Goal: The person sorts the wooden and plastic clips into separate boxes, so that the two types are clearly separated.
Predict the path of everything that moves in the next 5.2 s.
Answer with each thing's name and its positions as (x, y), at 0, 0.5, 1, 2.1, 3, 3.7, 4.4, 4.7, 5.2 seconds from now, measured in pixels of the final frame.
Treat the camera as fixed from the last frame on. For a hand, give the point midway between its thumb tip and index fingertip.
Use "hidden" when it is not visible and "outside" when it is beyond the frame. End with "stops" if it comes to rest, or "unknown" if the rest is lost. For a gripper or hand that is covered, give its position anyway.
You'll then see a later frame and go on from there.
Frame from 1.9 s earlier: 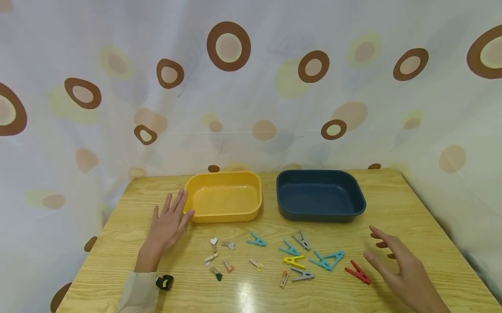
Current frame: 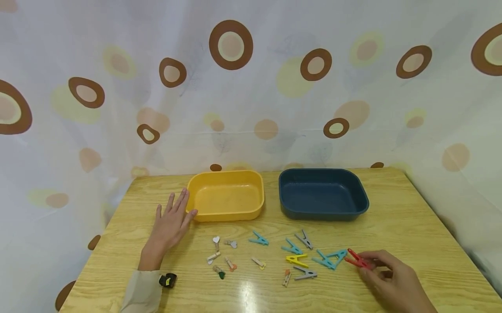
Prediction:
red plastic clip: (359, 261) (341, 246) (317, 232) (264, 206) (230, 192) (214, 195) (207, 203) (206, 204) (205, 208)
right hand: (358, 256) (343, 241) (321, 229) (271, 206) (239, 191) (223, 195) (217, 201) stops

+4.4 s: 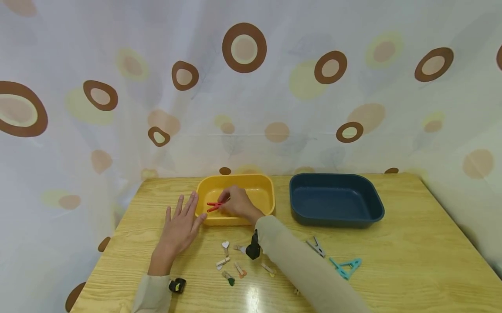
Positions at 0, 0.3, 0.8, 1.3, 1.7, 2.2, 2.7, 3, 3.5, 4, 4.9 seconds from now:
right hand: (226, 205) (225, 206) (226, 204) (235, 199) (245, 203) (270, 213) (305, 222) (324, 232) (352, 243) (355, 254) (353, 259)

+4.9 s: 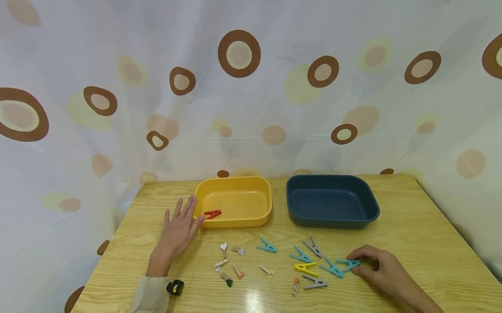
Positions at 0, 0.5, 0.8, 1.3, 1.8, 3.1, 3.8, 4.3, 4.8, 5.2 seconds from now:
light blue plastic clip: (350, 264) (349, 260) (345, 256) (331, 246) (305, 233) (249, 208) (232, 204) (230, 205) (228, 208) (228, 212)
right hand: (350, 258) (350, 254) (346, 250) (333, 243) (308, 230) (255, 207) (241, 203) stops

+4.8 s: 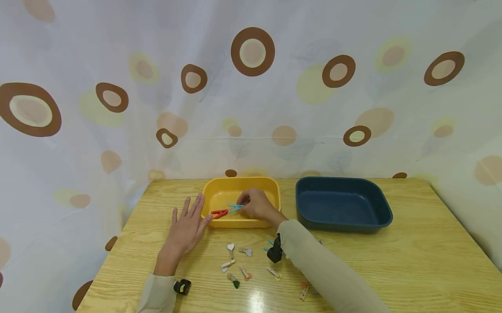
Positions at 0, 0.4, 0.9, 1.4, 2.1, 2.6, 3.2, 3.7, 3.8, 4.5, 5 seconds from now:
right hand: (245, 207) (245, 204) (252, 202) (266, 207) (289, 221) (309, 237) (331, 251) (339, 262) (340, 263) stops

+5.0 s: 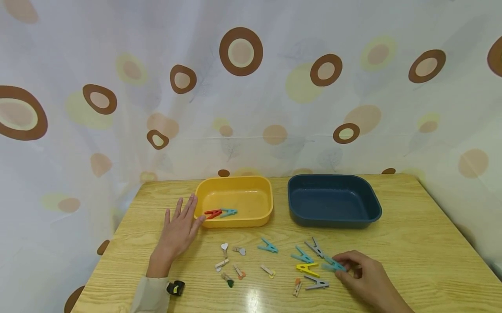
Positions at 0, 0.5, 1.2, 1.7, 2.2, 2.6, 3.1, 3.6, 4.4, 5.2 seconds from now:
light blue plastic clip: (336, 266) (328, 257) (307, 249) (292, 233) (274, 221) (263, 210) (252, 204) (248, 202) (245, 204) (246, 210)
right hand: (335, 260) (327, 253) (309, 244) (296, 231) (281, 219) (268, 209) (258, 203) (254, 200) stops

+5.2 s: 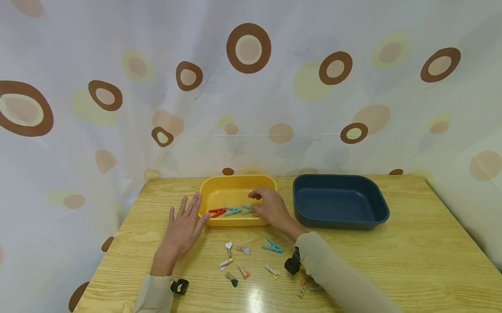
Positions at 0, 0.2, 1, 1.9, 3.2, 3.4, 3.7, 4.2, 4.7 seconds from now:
right hand: (255, 200) (256, 200) (273, 204) (308, 227) (323, 243) (324, 244) (324, 245) (323, 243) (321, 240)

